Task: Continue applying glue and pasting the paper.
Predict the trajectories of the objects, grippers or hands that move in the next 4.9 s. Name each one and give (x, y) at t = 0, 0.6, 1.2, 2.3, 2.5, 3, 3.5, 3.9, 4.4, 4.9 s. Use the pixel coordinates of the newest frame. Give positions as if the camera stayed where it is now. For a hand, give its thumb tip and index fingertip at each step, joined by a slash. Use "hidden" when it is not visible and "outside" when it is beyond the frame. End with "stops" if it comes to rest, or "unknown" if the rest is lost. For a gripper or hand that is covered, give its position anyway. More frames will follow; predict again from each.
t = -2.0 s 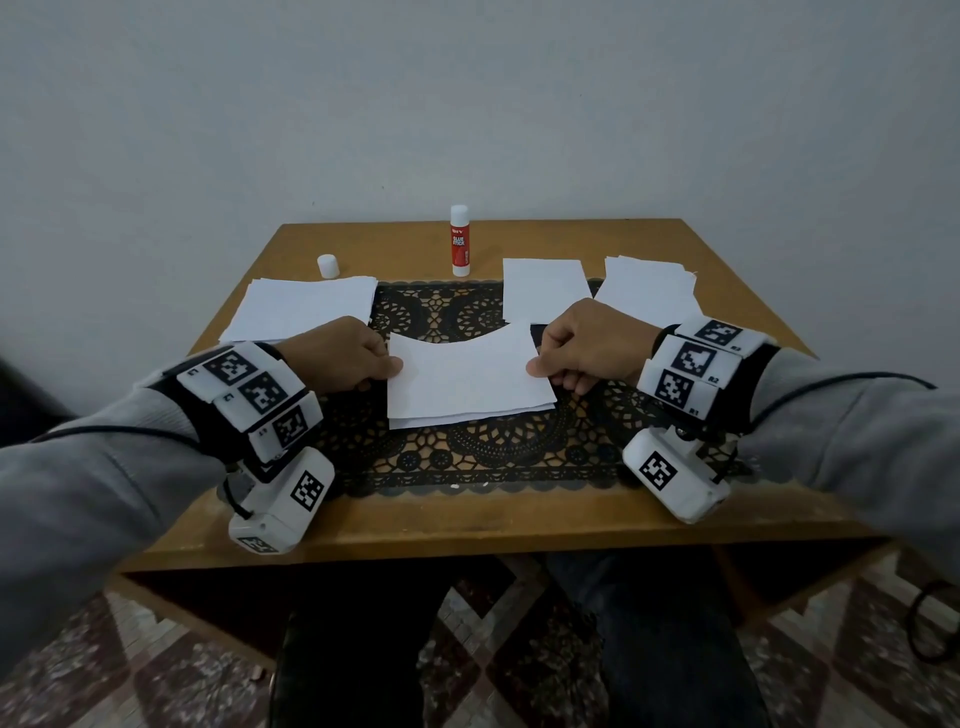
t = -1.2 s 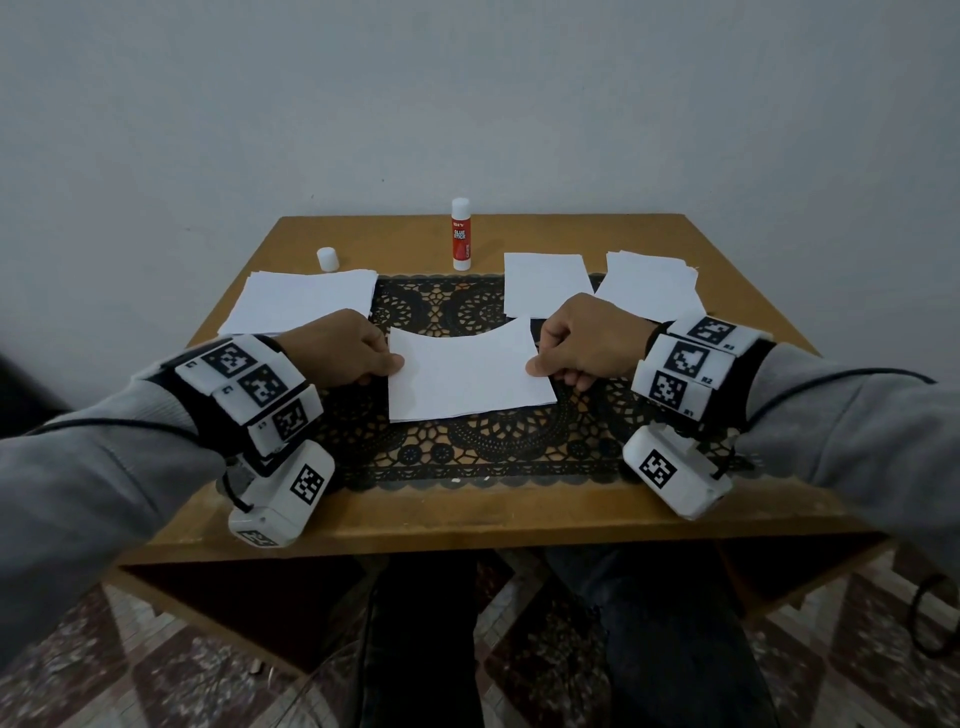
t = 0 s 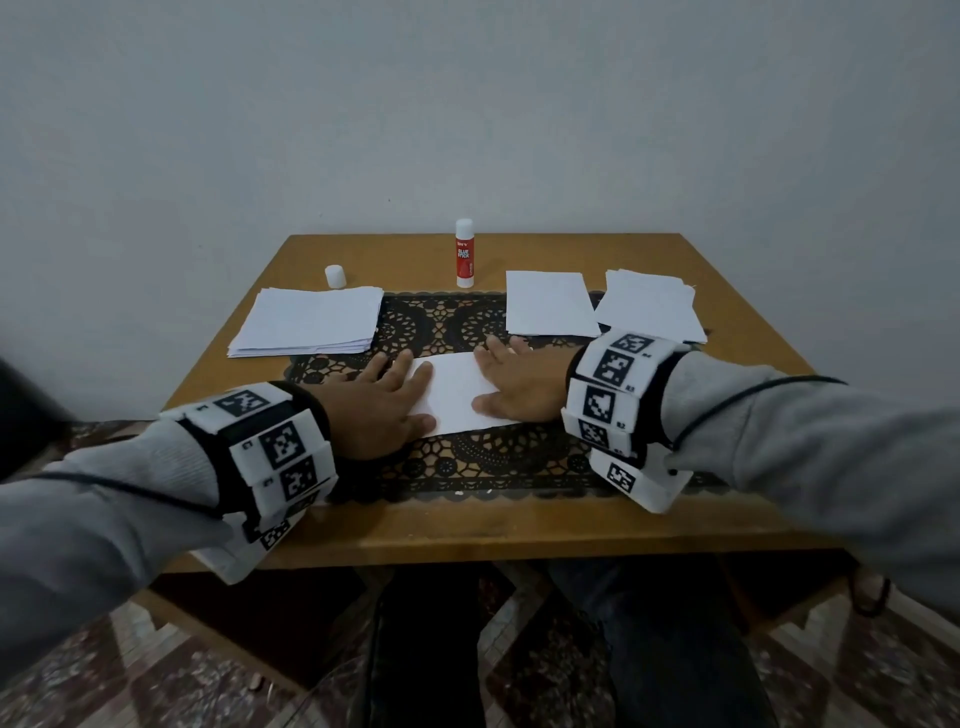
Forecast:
white paper sheet: (462, 392) (482, 392) (464, 392) (488, 389) (478, 389) (466, 390) (471, 390) (469, 391) (458, 376) (379, 300)
left hand: (436, 418)/(429, 365) (472, 415)/(471, 357) (429, 426)/(425, 363) (484, 416)/(476, 355) (470, 414)/(457, 353) (435, 409)/(415, 353) (441, 412)/(416, 355) (415, 365)/(415, 348) (396, 338)/(397, 340) (318, 309)/(314, 304)
right hand: (474, 404)/(480, 348) (501, 407)/(504, 347) (497, 407)/(504, 348) (511, 413)/(515, 348) (512, 413)/(515, 347) (502, 402)/(525, 356) (502, 410)/(532, 370) (500, 416)/(536, 370) (502, 395)/(528, 363) (443, 317)/(454, 314)

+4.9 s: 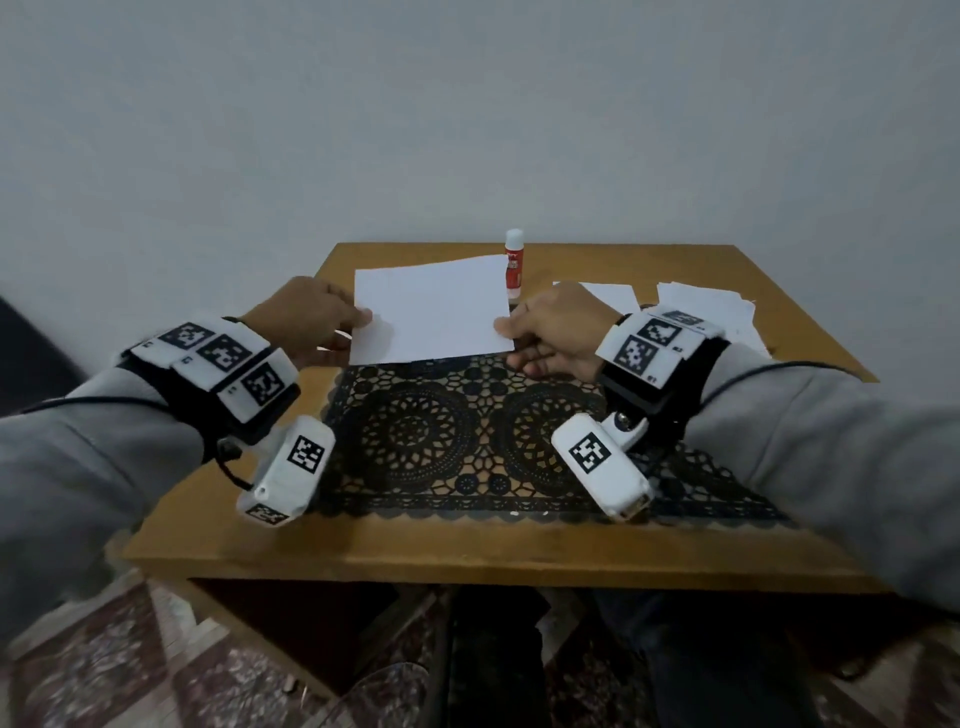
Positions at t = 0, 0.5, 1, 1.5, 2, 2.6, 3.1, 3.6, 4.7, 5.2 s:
white paper sheet: (432, 311) (367, 321) (361, 324) stops
white paper sheet: (607, 297) (607, 297) (607, 297) (607, 297) (608, 316) (610, 310) (612, 313) (619, 315) (606, 317) (552, 399)
left hand: (372, 319)/(368, 313) (316, 327)/(323, 320) (313, 344)/(318, 329) (511, 320)/(523, 309) (593, 345)/(594, 318) (591, 322)/(582, 322) (592, 322)/(590, 324) (623, 342)/(602, 320) (588, 296)/(592, 298) (470, 361)/(506, 371)
right hand: (496, 330)/(507, 326) (419, 333)/(425, 340) (421, 333)/(412, 331) (623, 311)/(630, 330) (664, 306)/(671, 308) (668, 306)/(682, 304) (662, 319)/(668, 324) (658, 339)/(657, 334) (640, 331)/(666, 330) (629, 340)/(666, 333)

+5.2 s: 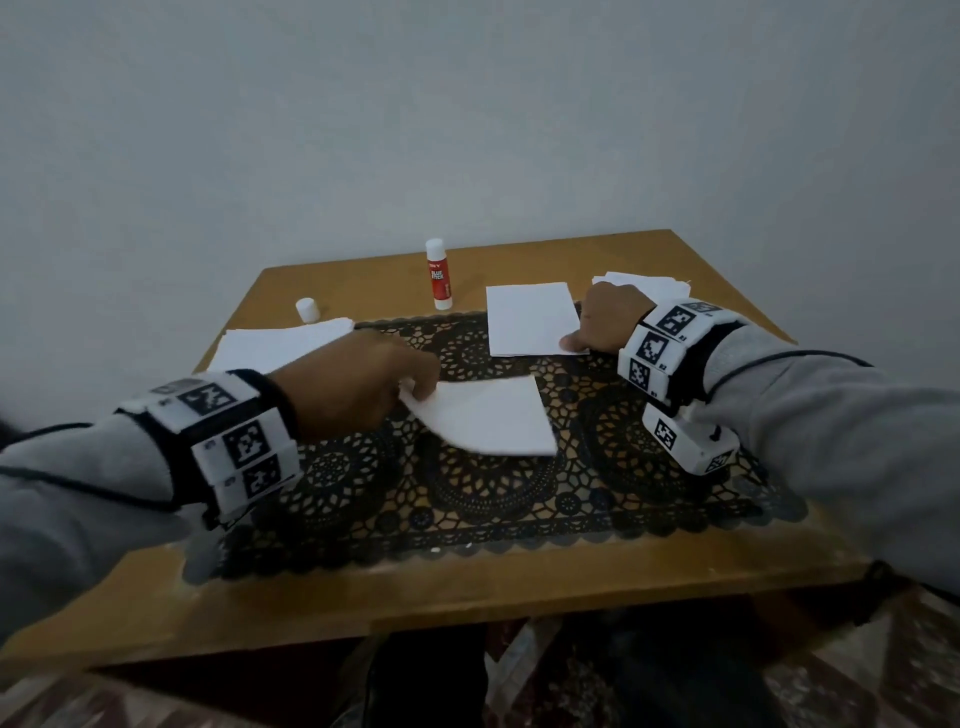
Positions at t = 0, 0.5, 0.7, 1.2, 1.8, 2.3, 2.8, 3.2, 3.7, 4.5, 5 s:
red and white glue stick: (438, 275) (438, 275) (438, 275) (438, 273) (440, 283) (420, 362) (420, 363) (490, 351) (527, 343) (539, 398) (569, 359)
left hand: (386, 388)/(427, 394) (378, 418)/(425, 424) (379, 430)/(447, 420) (398, 433)/(455, 422) (447, 473)/(439, 434) (465, 488)/(448, 427) (461, 487)/(454, 425) (453, 462)/(445, 441) (455, 437)/(512, 395) (467, 428)/(501, 396) (471, 445)/(446, 374)
right hand: (563, 341)/(597, 332) (562, 344)/(595, 337) (569, 305)/(596, 309) (415, 294)/(445, 280) (426, 309)/(441, 302) (402, 356)/(418, 355) (397, 368)/(413, 352) (469, 357)/(486, 345) (500, 340)/(519, 331) (511, 402)/(535, 395) (549, 355)/(576, 357)

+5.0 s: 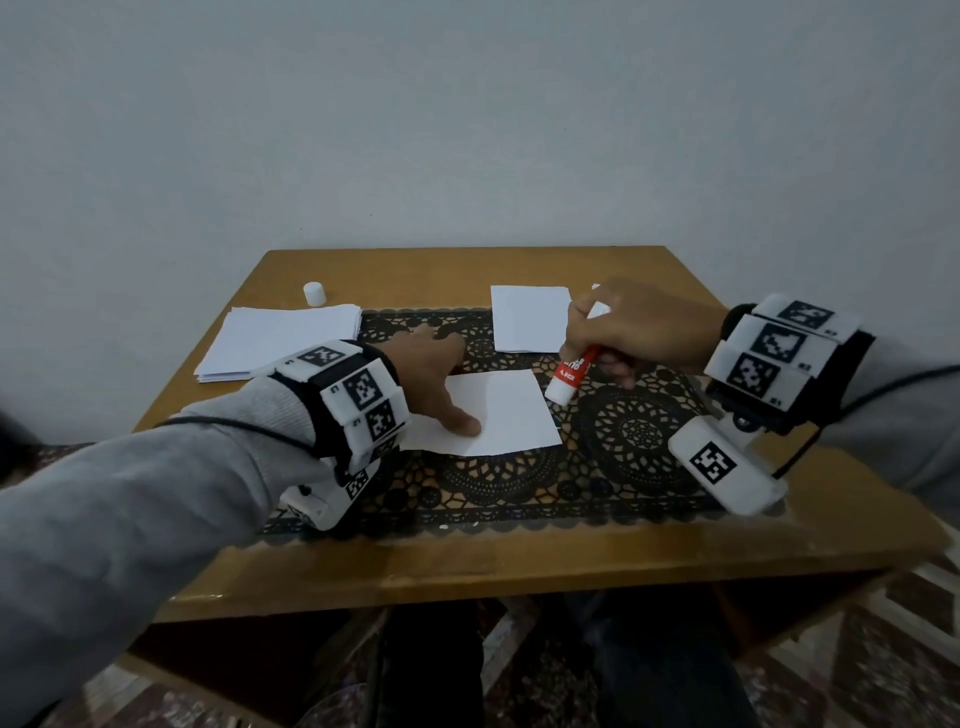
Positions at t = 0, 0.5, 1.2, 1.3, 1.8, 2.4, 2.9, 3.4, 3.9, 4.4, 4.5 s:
red and white glue stick: (578, 356) (582, 351) (508, 343) (501, 347) (489, 368) (469, 415) (462, 421) (426, 449) (471, 310) (435, 262) (432, 265)
white paper sheet: (480, 413) (481, 410) (452, 425) (452, 426) (446, 430) (439, 433) (434, 438) (412, 451) (441, 429) stops
left hand: (477, 432)/(453, 365) (475, 403)/(480, 385) (449, 431)/(445, 382) (453, 432)/(446, 381) (452, 432)/(464, 375) (451, 435)/(470, 362) (455, 435)/(467, 380) (427, 420)/(432, 399) (437, 427)/(456, 342) (438, 401)/(459, 334) (439, 376)/(448, 338)
right hand: (560, 350)/(586, 354) (558, 344)/(578, 349) (492, 331)/(509, 333) (486, 335)/(502, 337) (472, 361)/(489, 348) (449, 408)/(467, 402) (442, 412)/(458, 406) (406, 446)/(421, 437) (494, 317)/(479, 321) (441, 278)/(451, 254) (440, 283)/(450, 262)

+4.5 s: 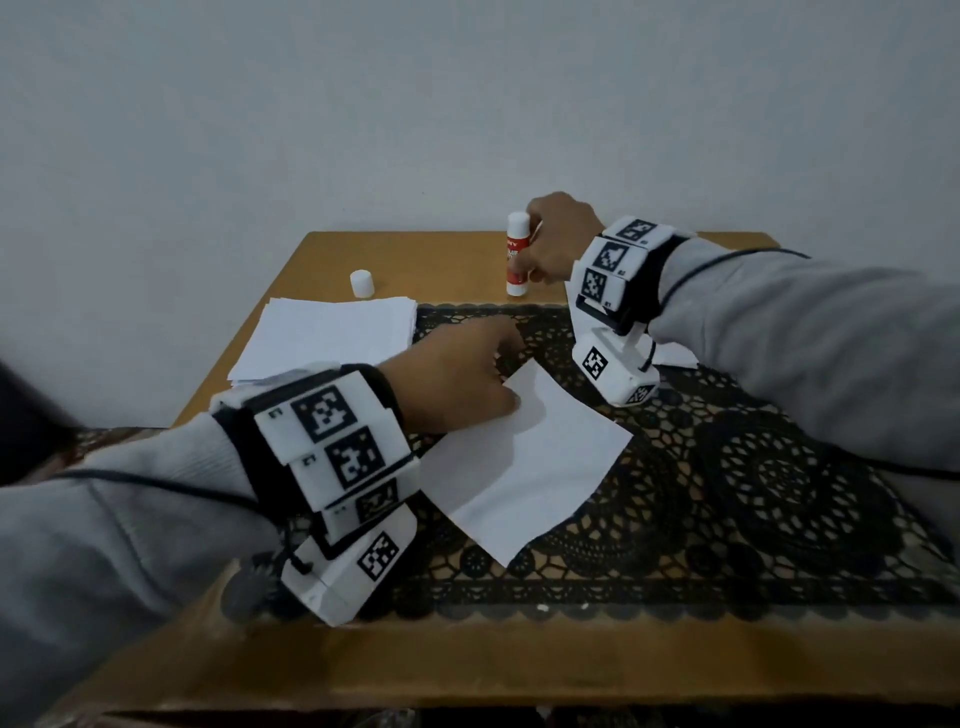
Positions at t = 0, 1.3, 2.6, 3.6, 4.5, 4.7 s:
white paper sheet: (521, 458) (560, 488) (557, 487) (557, 487) (557, 487) hidden
white paper sheet: hidden (758, 330) (768, 319) (650, 345) (609, 537) (607, 535)
left hand: (519, 393)/(527, 344) (533, 440)/(564, 410) (539, 437)/(565, 399) (489, 319)/(494, 331) (488, 468)/(438, 485) (488, 470)/(437, 485)
right hand: (510, 273)/(521, 248) (732, 367)/(736, 325) (750, 316)/(765, 324) (678, 293)/(683, 280) (637, 463)/(668, 468) (638, 464)/(663, 466)

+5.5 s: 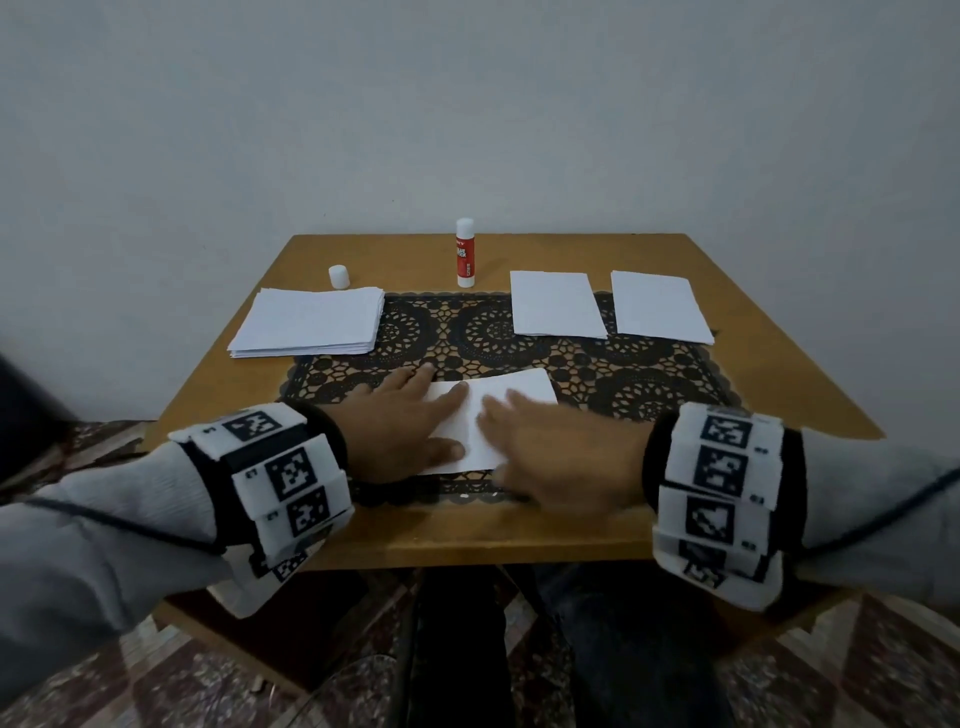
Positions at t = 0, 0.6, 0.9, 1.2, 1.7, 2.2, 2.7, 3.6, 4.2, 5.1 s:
white paper sheet: (477, 422) (486, 424) (486, 424) (493, 422) (485, 422) (459, 423) (475, 424) (485, 422) (480, 424) (334, 312)
left hand: (461, 448)/(465, 381) (460, 455)/(461, 388) (459, 456)/(460, 387) (480, 450)/(464, 384) (443, 441)/(427, 377) (412, 442)/(430, 376) (414, 440)/(431, 375) (454, 420)/(432, 379) (440, 408)/(430, 390) (267, 312)/(268, 302)
right hand: (501, 469)/(487, 422) (505, 446)/(518, 375) (504, 435)/(507, 372) (522, 440)/(524, 362) (517, 442)/(519, 364) (466, 461)/(460, 391) (523, 454)/(503, 395) (517, 437)/(546, 399) (514, 436)/(532, 387) (406, 308)/(408, 317)

